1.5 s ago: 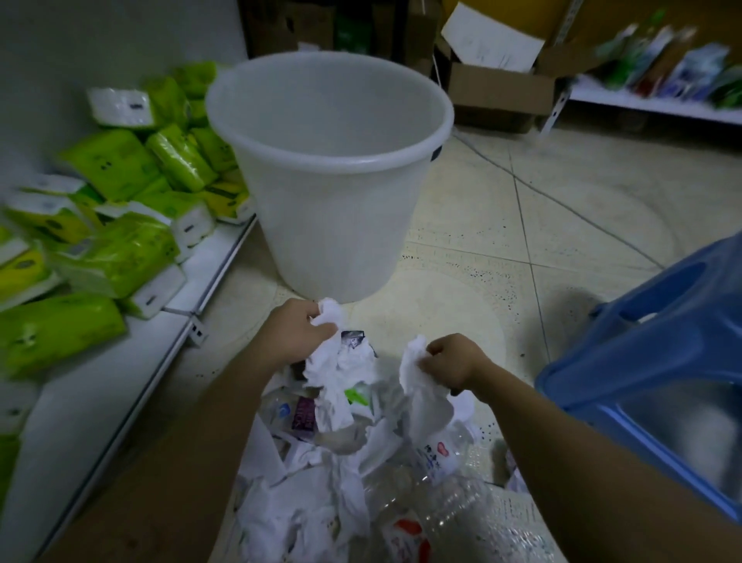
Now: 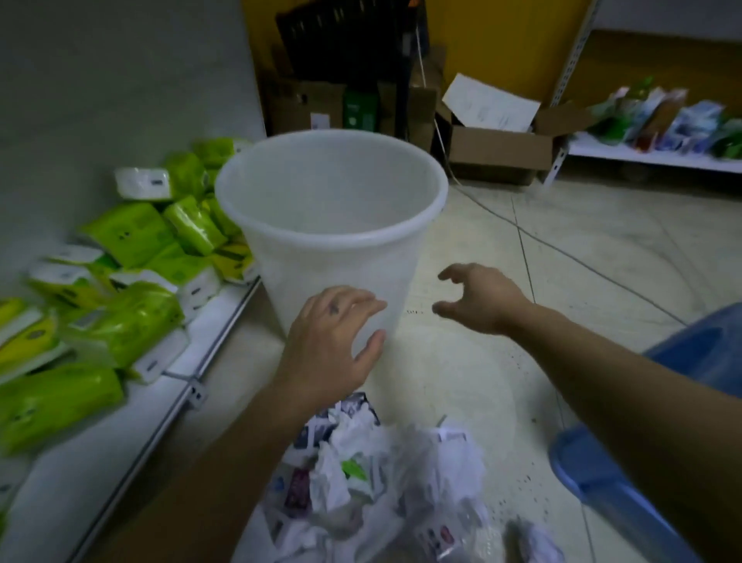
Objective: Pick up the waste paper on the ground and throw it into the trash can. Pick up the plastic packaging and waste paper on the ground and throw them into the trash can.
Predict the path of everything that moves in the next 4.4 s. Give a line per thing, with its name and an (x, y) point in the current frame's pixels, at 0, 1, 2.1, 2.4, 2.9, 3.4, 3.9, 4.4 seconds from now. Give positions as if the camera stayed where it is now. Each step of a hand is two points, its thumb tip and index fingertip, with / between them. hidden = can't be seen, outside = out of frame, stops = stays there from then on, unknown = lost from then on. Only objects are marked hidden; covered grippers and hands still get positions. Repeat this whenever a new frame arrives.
crumpled white tissue: (357, 432) (360, 445) (288, 136) hidden hidden hidden hidden hidden
crumpled white tissue: hidden (409, 471) (369, 165) hidden hidden hidden hidden hidden
white plastic frame: (315, 430) (315, 430) (315, 430) (315, 430) (315, 430) (316, 427) (317, 398) (321, 300)
crumpled white tissue: hidden hidden (354, 427) (354, 427) (354, 427) (343, 431) (348, 392) (349, 314)
left hand: (379, 327)/(379, 300) (347, 453)/(348, 444) (282, 150)/(278, 155) (316, 236)/(310, 206) (301, 386)/(299, 367) (302, 439)/(289, 417) (303, 393)/(291, 412) (310, 292)/(305, 302)
right hand: (431, 305)/(440, 274) (432, 486)/(429, 459) (387, 166)/(383, 163) (385, 222)/(383, 182) (354, 371)/(358, 351) (340, 449)/(355, 412) (367, 396)/(363, 402) (358, 328)/(354, 334)

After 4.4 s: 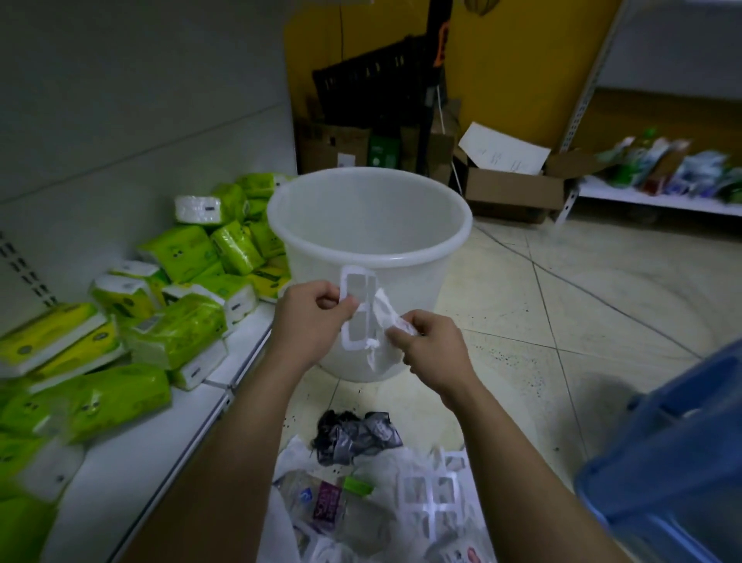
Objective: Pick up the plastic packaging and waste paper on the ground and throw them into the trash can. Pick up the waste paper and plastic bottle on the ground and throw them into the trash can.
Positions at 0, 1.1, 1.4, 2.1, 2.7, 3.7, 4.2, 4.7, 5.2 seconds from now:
white plastic frame: (358, 308) (358, 205) (346, 212) hidden hidden hidden hidden hidden hidden
crumpled white tissue: (390, 317) (410, 245) (403, 211) hidden hidden hidden hidden hidden hidden
silver-black plastic wrapper: (355, 435) (355, 435) (355, 435) (355, 435) (359, 431) (390, 370) (383, 177) hidden hidden
torn white tissue: hidden hidden hidden (392, 469) (388, 468) (405, 382) (355, 381) stops
left hand: (355, 296)/(349, 305) (337, 191)/(340, 208) (340, 197)/(309, 179) (348, 441)/(339, 442) (340, 459)/(333, 458) (384, 380)/(376, 365) (371, 194)/(358, 174) (355, 313)/(348, 309) (343, 437)/(338, 415)
right hand: (394, 332)/(390, 338) (425, 232)/(417, 236) (423, 201)/(435, 195) (402, 447)/(399, 440) (409, 472)/(404, 462) (407, 379)/(409, 382) (405, 203)/(407, 190) (415, 349)/(421, 340) (376, 422)/(373, 411)

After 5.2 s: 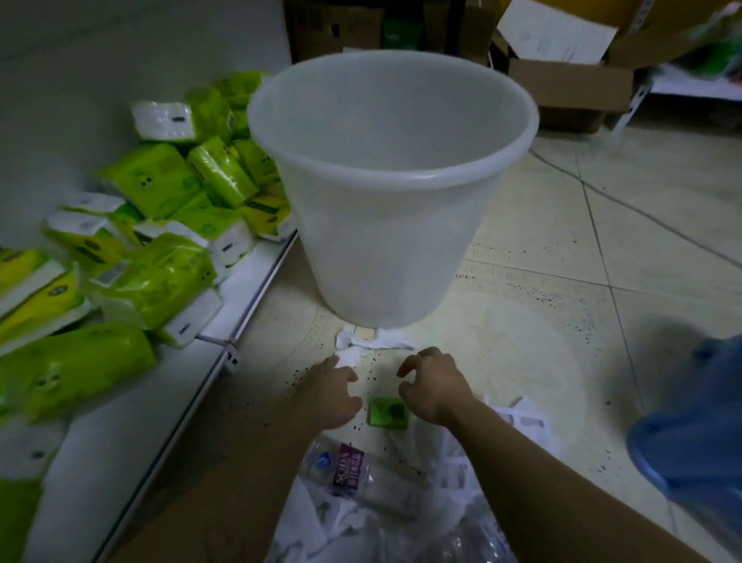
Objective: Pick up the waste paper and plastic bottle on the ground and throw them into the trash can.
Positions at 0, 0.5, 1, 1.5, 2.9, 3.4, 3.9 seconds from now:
torn white tissue: (378, 339) (372, 338) (295, 302) outside hidden hidden hidden
small white tissue scrap: (348, 358) (332, 360) (257, 296) outside hidden hidden hidden
white tissue sheet: (297, 517) (297, 517) (297, 517) hidden (247, 450) (278, 420) (323, 394)
clear bottle with purple cap: (361, 476) (361, 476) (361, 476) hidden (309, 409) (342, 386) (410, 356)
left hand: (363, 397)/(356, 371) (339, 407)/(342, 385) (278, 330)/(268, 323) (348, 99)/(320, 61) (238, 465)/(236, 459) (251, 409)/(262, 407) (283, 337)/(285, 329)
right hand: (400, 382)/(396, 368) (368, 395)/(372, 366) (323, 328)/(311, 317) (404, 114)/(386, 75) (303, 427)/(316, 379) (331, 402)/(346, 351) (369, 347)/(387, 301)

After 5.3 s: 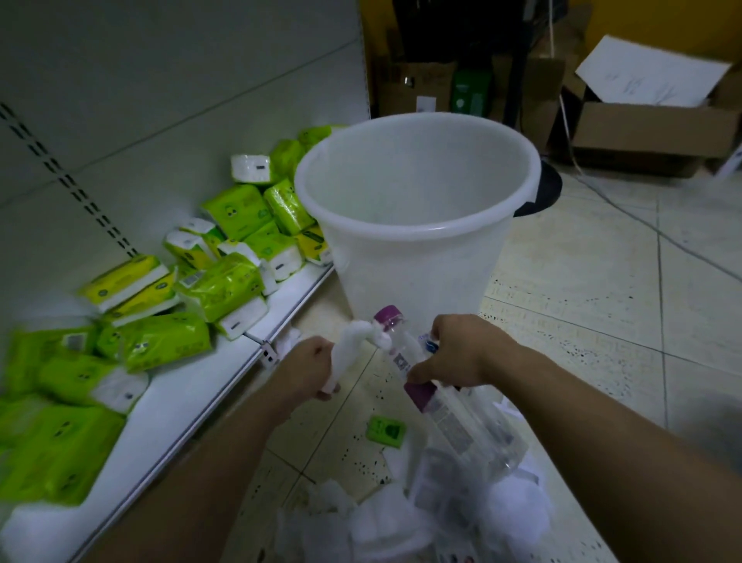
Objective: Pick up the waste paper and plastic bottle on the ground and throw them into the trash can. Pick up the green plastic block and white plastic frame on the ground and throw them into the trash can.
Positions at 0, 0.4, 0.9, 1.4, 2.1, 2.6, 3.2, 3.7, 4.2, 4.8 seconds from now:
white tissue sheet: (350, 348) (346, 332) (371, 92) hidden hidden hidden hidden hidden hidden hidden
clear bottle with purple cap: (441, 392) (418, 370) (479, 80) hidden hidden hidden hidden hidden hidden hidden
green plastic block: (386, 432) (386, 432) (386, 432) (386, 432) (386, 432) (380, 407) (354, 140) hidden hidden hidden
white plastic frame: hidden (513, 382) (513, 382) (513, 382) (513, 382) (456, 409) (449, 164) hidden hidden hidden
crumpled white tissue: hidden hidden hidden hidden (299, 328) (299, 328) hidden hidden hidden (344, 376)
left hand: (333, 350)/(339, 360) (343, 314)/(339, 318) (349, 121)/(335, 108) (341, 181)/(336, 170) (397, 441)/(403, 400) (385, 406)/(381, 401) (360, 157)/(358, 136) (294, 303)/(293, 303) (323, 364)/(312, 333) (333, 395)/(329, 387)
right hand: (405, 375)/(433, 351) (391, 352)/(405, 316) (453, 98)/(501, 63) (506, 202)/(535, 186) (501, 424)/(503, 392) (479, 415)/(468, 415) (455, 158)/(462, 158) (361, 306)/(374, 302) (370, 418)/(382, 404) (402, 440)/(409, 417)

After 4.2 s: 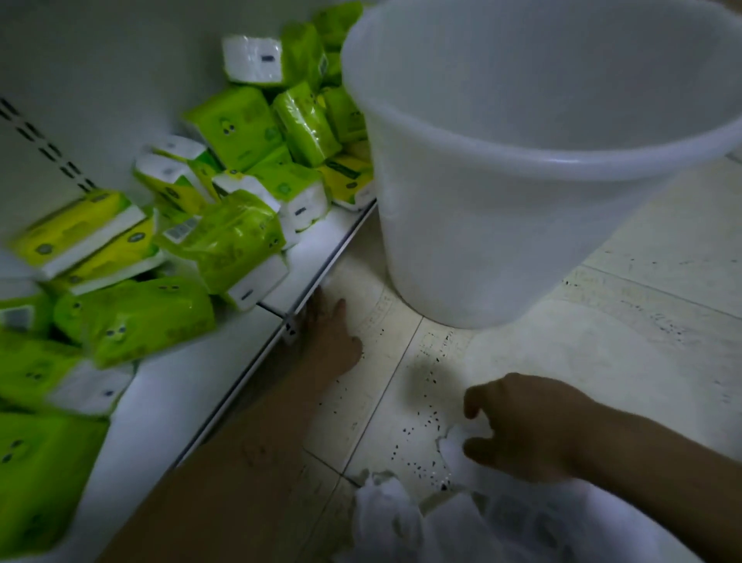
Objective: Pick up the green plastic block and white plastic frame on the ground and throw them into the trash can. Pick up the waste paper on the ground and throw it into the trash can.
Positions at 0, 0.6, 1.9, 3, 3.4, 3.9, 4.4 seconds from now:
crumpled white tissue: hidden (383, 353) outside hidden hidden hidden hidden
white tissue sheet: (470, 459) (470, 459) (647, 121) hidden hidden hidden hidden
crumpled white tissue: (386, 517) (386, 517) (386, 517) (386, 517) (383, 540) (340, 339) (356, 216)
white tissue sheet: (458, 529) (458, 529) hidden hidden (458, 551) (454, 395) outside
left hand: (356, 337)/(340, 297) (372, 378)/(365, 365) outside outside/(338, 530) outside (305, 422)/(279, 444) (279, 282)/(259, 287)
right hand: (459, 440)/(462, 412) (483, 453)/(480, 416) outside/(685, 16) (426, 547)/(396, 481) (473, 513)/(450, 512) (564, 281)/(516, 323) (539, 145)/(508, 44)

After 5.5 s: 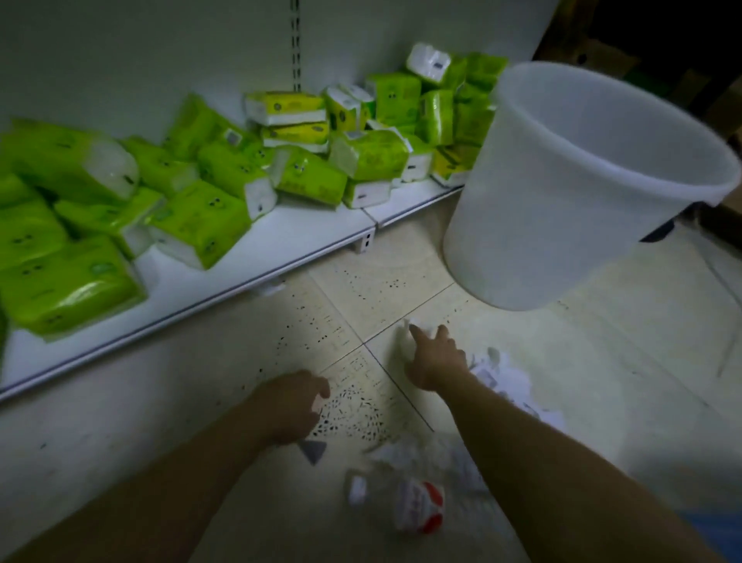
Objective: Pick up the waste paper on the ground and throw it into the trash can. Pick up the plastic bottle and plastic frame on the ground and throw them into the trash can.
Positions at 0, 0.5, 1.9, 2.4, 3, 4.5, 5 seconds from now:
small white tissue wad: (409, 342) (350, 390) hidden hidden hidden hidden hidden
small gray scrap: (312, 450) (316, 458) (640, 104) hidden hidden hidden hidden
clear bottle with white label: hidden hidden hidden (500, 449) (480, 457) (672, 100) hidden
white plastic frame: (478, 398) (478, 398) (478, 398) (478, 398) (483, 406) (712, 97) hidden
left hand: (323, 413)/(332, 389) (300, 464)/(317, 455) (619, 108)/(608, 112) (503, 331)/(495, 315) (471, 493)/(451, 435) outside/(654, 46) outside
right hand: (406, 365)/(412, 327) (353, 403)/(355, 394) (663, 180)/(664, 164) (500, 358)/(496, 344) (498, 390)/(498, 377) outside/(741, 112) (723, 355)/(734, 358)

